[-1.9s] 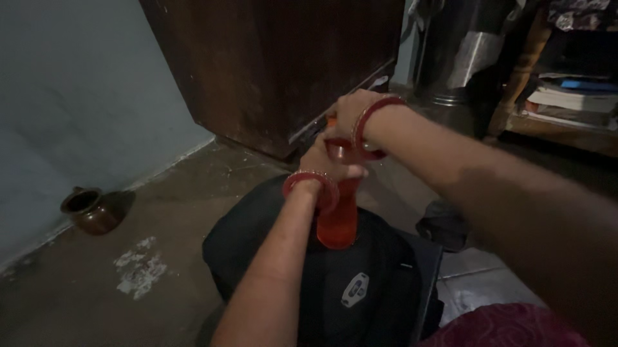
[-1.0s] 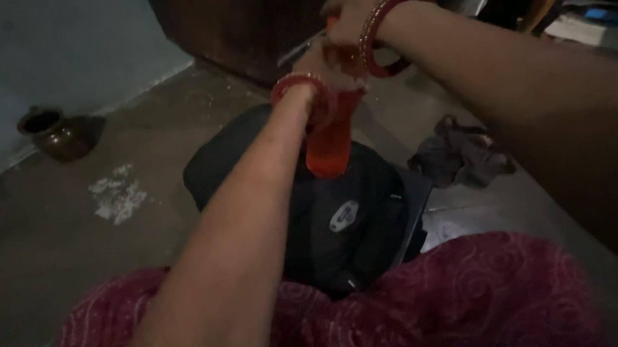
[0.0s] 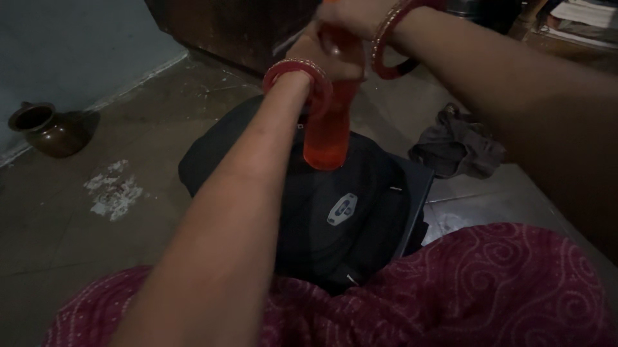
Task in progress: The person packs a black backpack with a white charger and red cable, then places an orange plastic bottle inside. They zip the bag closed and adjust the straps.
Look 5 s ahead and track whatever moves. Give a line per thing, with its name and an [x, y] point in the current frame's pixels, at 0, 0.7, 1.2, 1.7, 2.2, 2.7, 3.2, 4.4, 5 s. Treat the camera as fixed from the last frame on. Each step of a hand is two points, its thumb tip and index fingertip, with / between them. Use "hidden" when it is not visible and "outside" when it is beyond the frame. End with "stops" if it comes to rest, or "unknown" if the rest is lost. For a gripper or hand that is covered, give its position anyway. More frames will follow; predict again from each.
orange plastic bottle: [334, 98] [340, 95] [338, 93] [340, 90] stops
orange bottle cap: [343, 11] [344, 2] [344, 1] [351, 3] [350, 3] outside outside stops
left hand: [359, 78]/[329, 28] [367, 78]/[331, 25] [370, 78]/[329, 18] [372, 79]/[335, 26] [376, 82]/[333, 23] [377, 77]/[343, 22] [375, 78]/[341, 24] [377, 80]/[339, 23] [377, 80]/[332, 19]
right hand: [316, 18]/[327, 27] [325, 24]/outside [327, 15]/outside [365, 22]/outside [334, 18]/outside [348, 41]/[342, 1] [361, 31]/outside [356, 16]/outside [331, 16]/outside

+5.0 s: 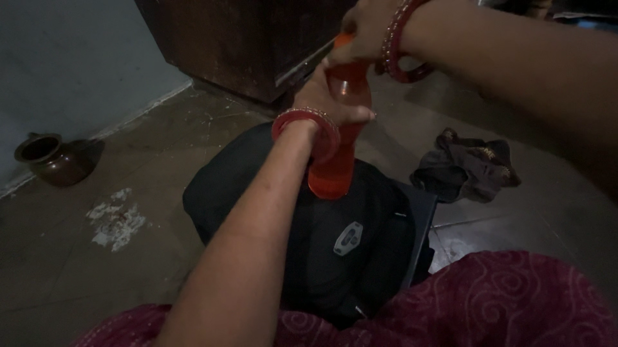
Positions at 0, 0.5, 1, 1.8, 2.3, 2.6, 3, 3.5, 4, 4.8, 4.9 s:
orange plastic bottle: [340, 129] [337, 131] [331, 136] [329, 137] [328, 131] [332, 136] [336, 131] stops
orange bottle cap: [348, 46] [340, 50] [331, 62] [331, 61] [332, 60] [339, 69] [349, 69] [353, 58] stops
left hand: [370, 120]/[327, 63] [365, 118]/[328, 67] [359, 119]/[323, 68] [352, 123]/[328, 82] [352, 120]/[325, 78] [362, 116]/[332, 72] [371, 115]/[338, 67] [374, 117]/[340, 70] [373, 115]/[336, 68] stops
right hand: [326, 63]/[355, 32] [330, 63]/[329, 28] [319, 73]/[336, 67] [308, 86]/[311, 73] [340, 66]/[359, 54] [338, 79]/[321, 46] [326, 59]/[377, 55] [345, 71]/[345, 35] [346, 71]/[337, 32] [340, 65]/[357, 32] [342, 67]/[337, 26]

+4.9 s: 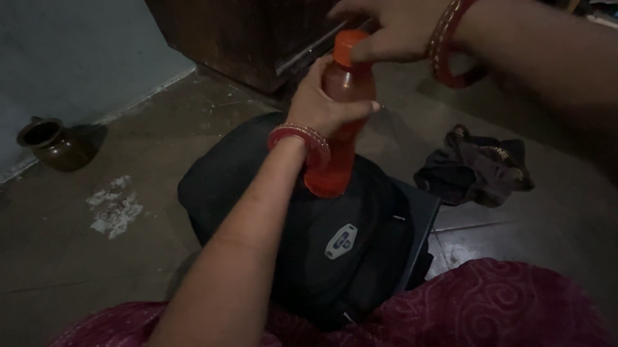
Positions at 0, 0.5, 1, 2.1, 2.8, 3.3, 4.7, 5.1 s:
orange plastic bottle: [339, 125] [339, 125] [338, 124] [394, 94] [408, 138] [411, 108] [400, 138] [396, 128]
orange bottle cap: [353, 46] [352, 45] [352, 45] hidden hidden hidden [403, 90] [401, 86]
dark cloth with gold lettering: [473, 168] [473, 168] [473, 168] [473, 168] [487, 176] [504, 207] [569, 228] [569, 228]
left hand: [375, 112]/[337, 56] [374, 111]/[328, 54] [373, 112]/[336, 62] [422, 70]/[388, 30] [432, 126]/[399, 93] [442, 131]/[436, 84] [380, 94]/[396, 101] [363, 151]/[362, 121]
right hand: [342, 57]/[340, 10] [333, 57]/[367, 24] [329, 56]/[382, 52] [433, 59]/[425, 67] [455, 208]/[471, 169] [489, 192]/[498, 180] [397, 99]/[413, 81] [390, 100]/[405, 78]

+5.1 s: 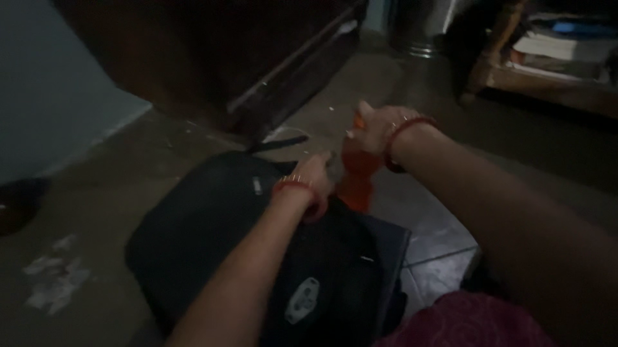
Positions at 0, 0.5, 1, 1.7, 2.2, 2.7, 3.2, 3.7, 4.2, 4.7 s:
orange plastic bottle: [360, 164] [362, 163] [368, 171] [380, 191] [382, 195] [363, 189] [350, 187] [359, 196] [361, 197] [365, 195]
orange bottle cap: [359, 121] [361, 127] hidden hidden [396, 231] [400, 234] [403, 238] [413, 237] [416, 235] [427, 230]
left hand: [331, 187]/[328, 155] [285, 232]/[272, 198] [335, 255]/[310, 211] [336, 276]/[302, 199] [339, 274]/[304, 198] [335, 276]/[302, 198] [317, 198]/[301, 190] [311, 198]/[308, 187] [300, 183]/[291, 174] [296, 179]/[287, 181]
right hand: [350, 136]/[363, 112] [361, 164]/[364, 126] [372, 180]/[377, 146] [392, 214]/[382, 198] [370, 220]/[396, 210] [386, 222]/[393, 191] [387, 233]/[385, 199] [397, 230]/[393, 199] [398, 226]/[396, 200] [409, 220]/[408, 200]

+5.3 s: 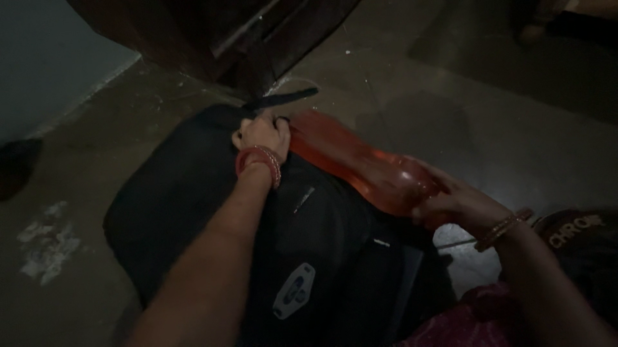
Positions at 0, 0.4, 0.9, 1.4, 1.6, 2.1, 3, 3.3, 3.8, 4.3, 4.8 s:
orange plastic bottle: [362, 166] [356, 169] [360, 157] [435, 151] [456, 164] [486, 178] [503, 164] stops
orange bottle cap: [436, 214] [425, 217] [459, 211] [493, 204] [552, 199] [613, 132] outside stops
black backpack: [259, 236] [259, 236] [259, 236] [259, 236] [242, 236] [218, 263] [235, 264] [225, 246] [195, 266] [133, 255] [163, 194]
dark Lenovo laptop: [396, 264] [396, 264] [396, 264] [396, 264] [396, 264] [396, 264] [396, 264] [364, 302] [328, 304] hidden hidden
left hand: [280, 121]/[276, 121] [280, 121]/[274, 123] [366, 291]/[330, 195] [357, 311]/[340, 267] [357, 311]/[332, 269] [275, 211]/[248, 157] [333, 297]/[316, 238] [323, 271]/[307, 229] [280, 253]/[253, 176] unknown
right hand: [411, 206]/[406, 162] [397, 193]/[405, 157] [399, 199]/[405, 156] [445, 182]/[473, 137] [470, 173]/[504, 144] [470, 143]/[533, 62] [412, 212]/[424, 188] [378, 234]/[407, 230] [359, 210]/[364, 220] [160, 57]/[213, 84] outside

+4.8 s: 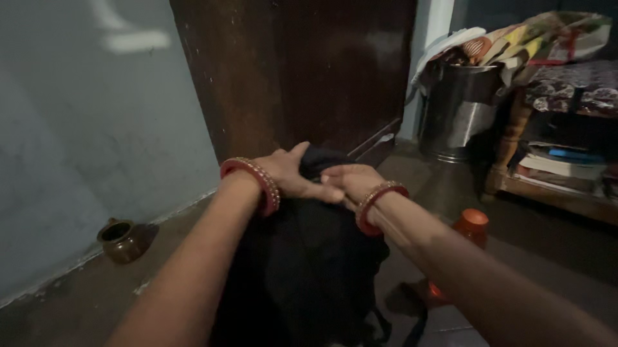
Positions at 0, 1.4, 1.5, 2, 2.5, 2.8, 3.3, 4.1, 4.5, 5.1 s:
black backpack: [299, 253] [288, 268] [287, 266] [284, 268] [283, 266] [282, 263] [282, 263] [284, 268] [286, 265] [294, 259]
left hand: [332, 200]/[303, 147] [315, 203]/[276, 179] [315, 202]/[275, 178] [315, 203]/[276, 176] [314, 203]/[274, 175] [314, 204]/[274, 177] [315, 205]/[275, 180] [315, 205]/[274, 175] [312, 202]/[276, 176] [300, 169]/[281, 167]
right hand: [328, 180]/[324, 173] [372, 276]/[371, 268] [369, 247]/[367, 257] [363, 246]/[358, 259] [368, 250]/[366, 265] [365, 254]/[363, 260] [369, 252]/[366, 261] [372, 267]/[369, 261] [370, 240]/[373, 253] [355, 183]/[362, 194]

